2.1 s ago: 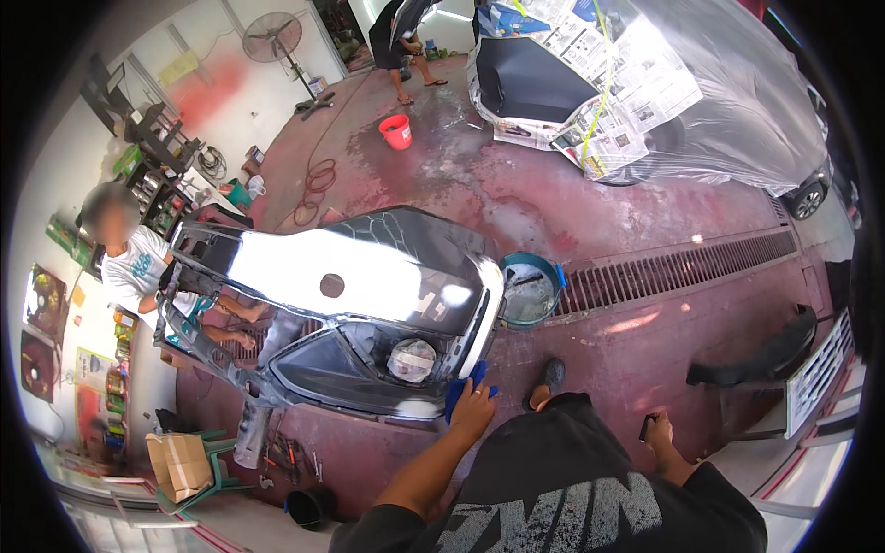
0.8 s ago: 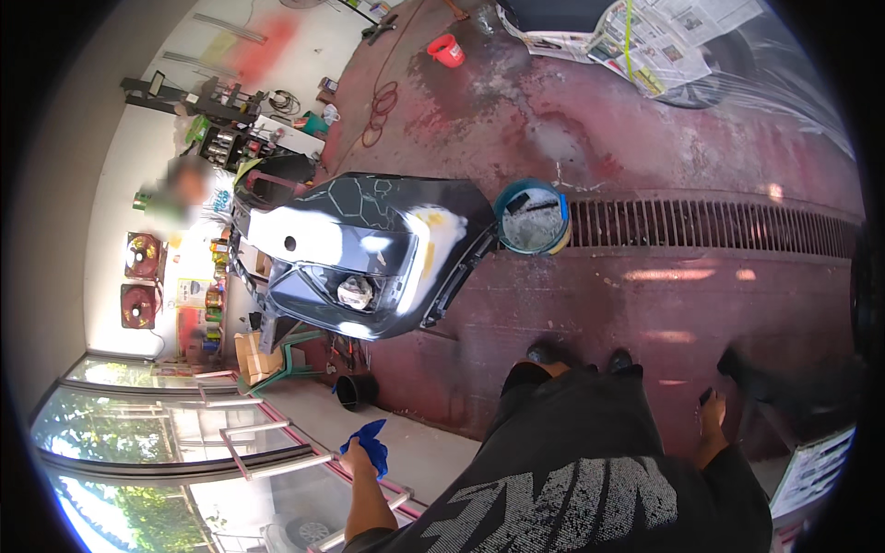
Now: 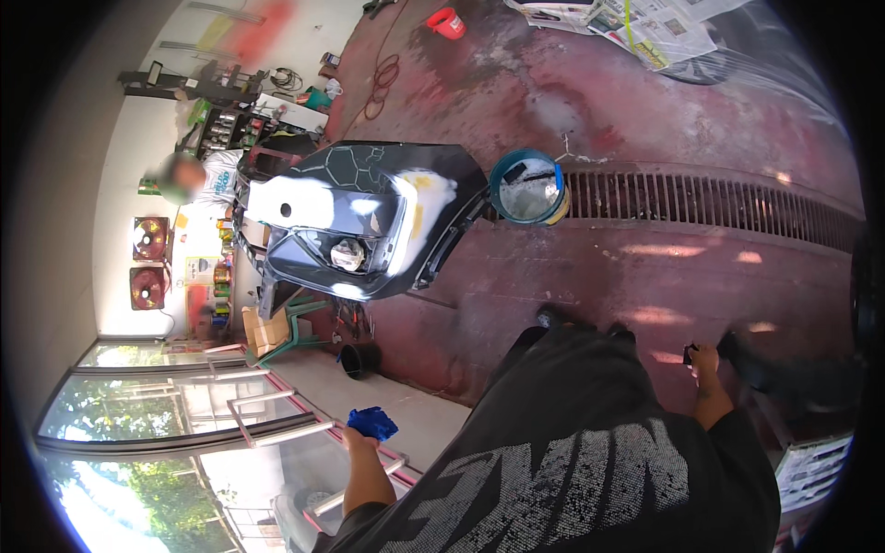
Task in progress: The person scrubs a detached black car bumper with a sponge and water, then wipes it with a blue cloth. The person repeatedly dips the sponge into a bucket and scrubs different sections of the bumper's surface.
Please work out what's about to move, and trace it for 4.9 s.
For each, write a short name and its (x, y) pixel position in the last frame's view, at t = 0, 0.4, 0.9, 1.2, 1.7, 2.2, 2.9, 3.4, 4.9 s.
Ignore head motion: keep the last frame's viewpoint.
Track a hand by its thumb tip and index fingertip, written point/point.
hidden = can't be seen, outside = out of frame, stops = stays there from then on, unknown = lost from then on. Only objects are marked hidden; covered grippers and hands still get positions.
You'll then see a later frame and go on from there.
blue cloth: (372, 423) (374, 423) (380, 392) (397, 386) (435, 374) (429, 366) (412, 355) (409, 362) (413, 356)
black and yellow sanding sponge: (689, 355) (685, 336) (719, 390) (686, 387) (707, 400) (690, 411) (683, 453) (685, 407) (693, 417)
left hand: (348, 419)/(360, 408) (349, 420)/(362, 410) (359, 391)/(367, 385) (379, 389)/(388, 377) (418, 370)/(428, 375) (409, 366)/(422, 365) (395, 351)/(406, 340) stops
right hand: (687, 344)/(692, 348) (693, 336)/(693, 341) (723, 384)/(726, 387) (680, 394)/(694, 388) (703, 411)/(713, 415) (687, 418)/(698, 422) (677, 446)/(682, 450) (689, 419)/(694, 421) (681, 412)/(691, 411)

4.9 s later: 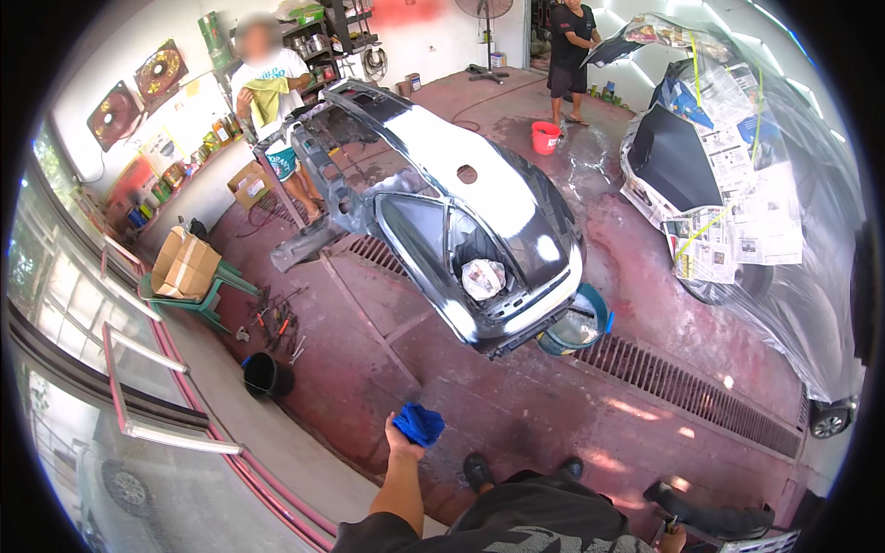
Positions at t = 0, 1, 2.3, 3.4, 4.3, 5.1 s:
blue cloth: (419, 424) (416, 408) (385, 211) (350, 196) (362, 189) (360, 189)
black and yellow sanding sponge: (671, 524) hidden hidden (435, 213) hidden hidden
left hand: (390, 412)/(413, 405) (390, 398)/(407, 391) (428, 219)/(420, 204) (357, 186)/(351, 177) (373, 197)/(367, 180) (371, 194)/(365, 182)
right hand: (664, 520)/(665, 522) (663, 492)/(667, 492) (637, 462)/(641, 462) (445, 226)/(444, 207) (406, 216)/(407, 206) (420, 219)/(423, 209)

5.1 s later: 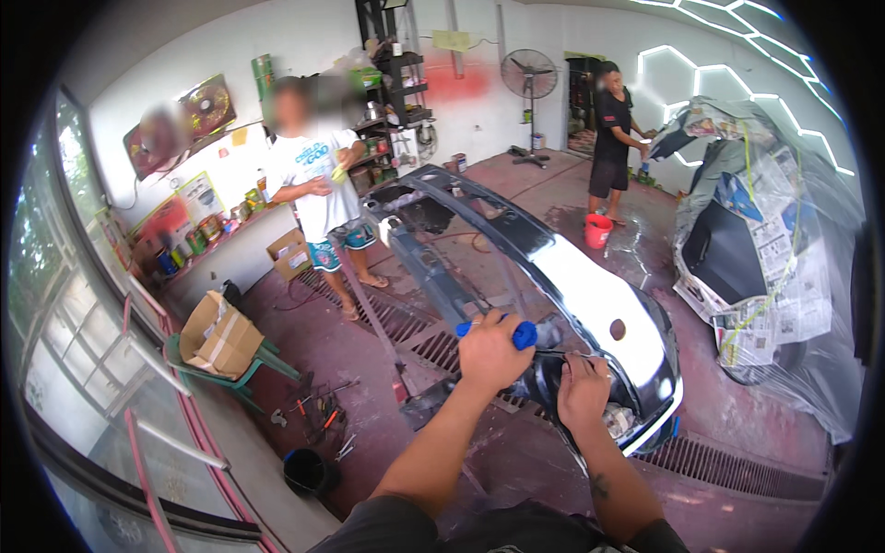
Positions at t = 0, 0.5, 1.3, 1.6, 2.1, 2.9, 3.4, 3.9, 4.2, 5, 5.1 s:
blue cloth: (512, 333) (515, 343) (536, 343) (553, 371) (673, 463) (713, 424) (665, 429) hidden hidden (633, 441) (633, 441)
black and yellow sanding sponge: hidden (565, 365) (650, 462) outside (690, 531) hidden hidden hidden hidden (624, 431) (626, 430)
left hand: (526, 341)/(519, 325) (521, 340)/(513, 324) (536, 353)/(536, 334) (547, 376)/(549, 360) (667, 455)/(667, 443) (602, 526)/(596, 526) (637, 471)/(623, 479) (674, 418)/(675, 408) (668, 404)/(670, 390) (667, 392)/(670, 371) (665, 398)/(666, 376)
right hand: (570, 368)/(571, 356) (564, 377)/(565, 363) (649, 477)/(650, 465) outside (686, 535)/(682, 539) (719, 419)/(708, 425) (663, 426)/(661, 424) (634, 439)/(630, 436) (630, 434)/(626, 433) stops

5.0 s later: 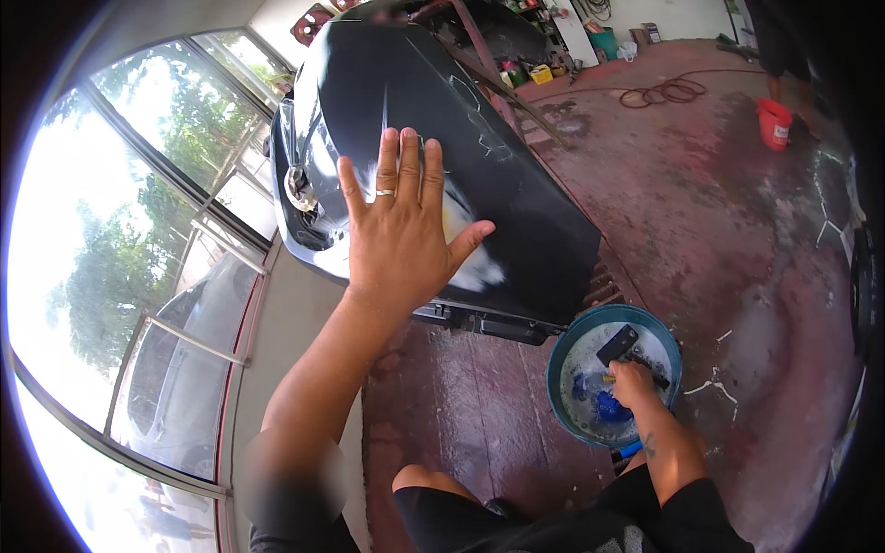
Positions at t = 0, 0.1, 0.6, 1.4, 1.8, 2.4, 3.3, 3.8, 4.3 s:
blue cloth: (608, 405) (608, 405) (606, 398) (628, 395) (615, 401) (610, 395) (613, 410) stops
left hand: (485, 229)/(428, 147) (505, 253)/(454, 169) (523, 371)/(527, 326) (428, 309)/(448, 291) (417, 315)/(448, 289) (415, 310)/(452, 288) (411, 316)/(445, 292) (421, 310)/(453, 289) (410, 309)/(438, 291)
right hand: (618, 385)/(617, 376) (619, 383)/(618, 373) (623, 386)/(617, 377) (634, 385)/(624, 380) (618, 388)/(611, 373) (628, 357)/(633, 345) (661, 387)/(659, 381) (642, 378)/(631, 370) (615, 368)/(621, 350)

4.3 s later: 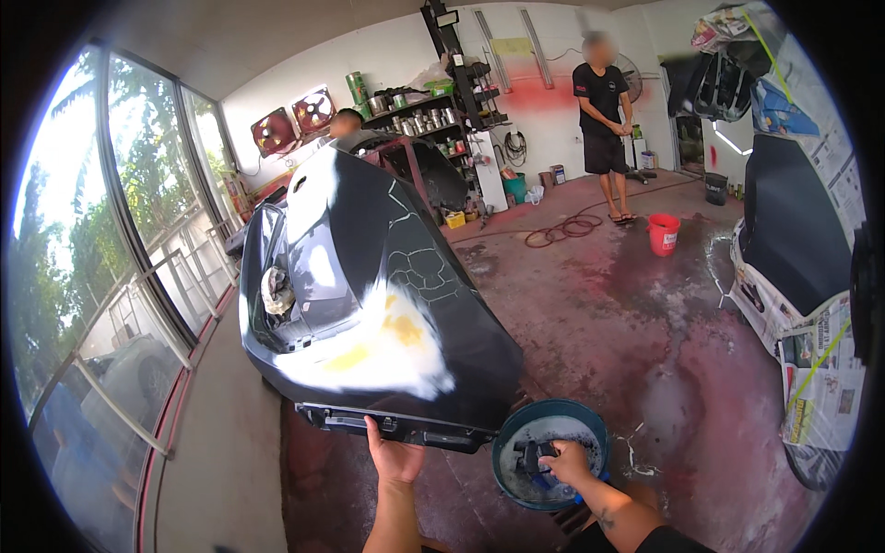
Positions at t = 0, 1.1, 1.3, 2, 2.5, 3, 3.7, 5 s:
black and yellow sanding sponge: (548, 455) (578, 424) (548, 375) (425, 368) (459, 402) (404, 354) (430, 386) (407, 349)
right hand: (544, 455)/(545, 441) (574, 432)/(580, 417) (538, 397)/(541, 373) (427, 403)/(410, 363) (451, 409)/(426, 377) (419, 387)/(392, 347) (436, 408)/(412, 372) (413, 398)/(401, 346)

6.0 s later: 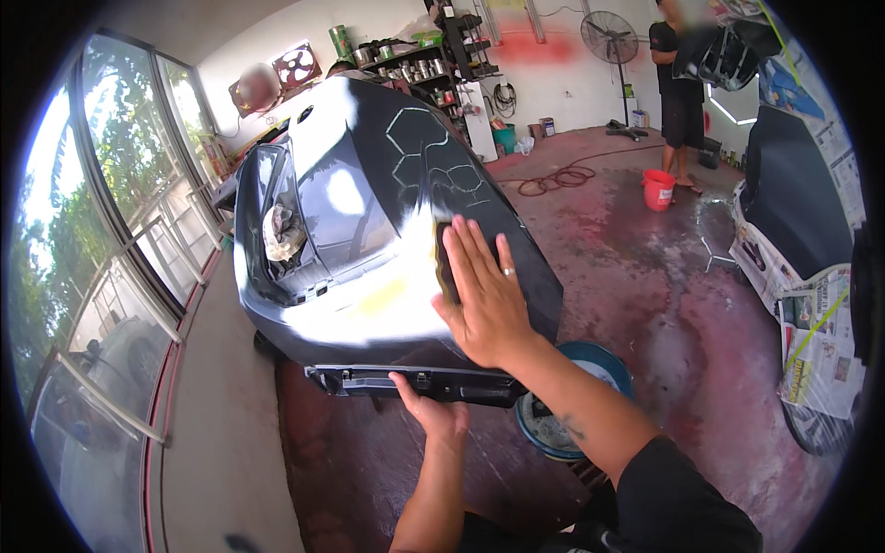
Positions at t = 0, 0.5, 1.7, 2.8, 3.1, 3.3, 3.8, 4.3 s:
black and yellow sanding sponge: (454, 263) (459, 199) (445, 263) (571, 407) (578, 402) (582, 399) (606, 370) (497, 302)
right hand: (441, 293)/(458, 230) (449, 261)/(464, 198) (457, 308)/(454, 256) (570, 413)/(567, 403) (585, 418)/(579, 409) (586, 404)/(583, 399) (617, 366)/(622, 360) (518, 328)/(504, 281)

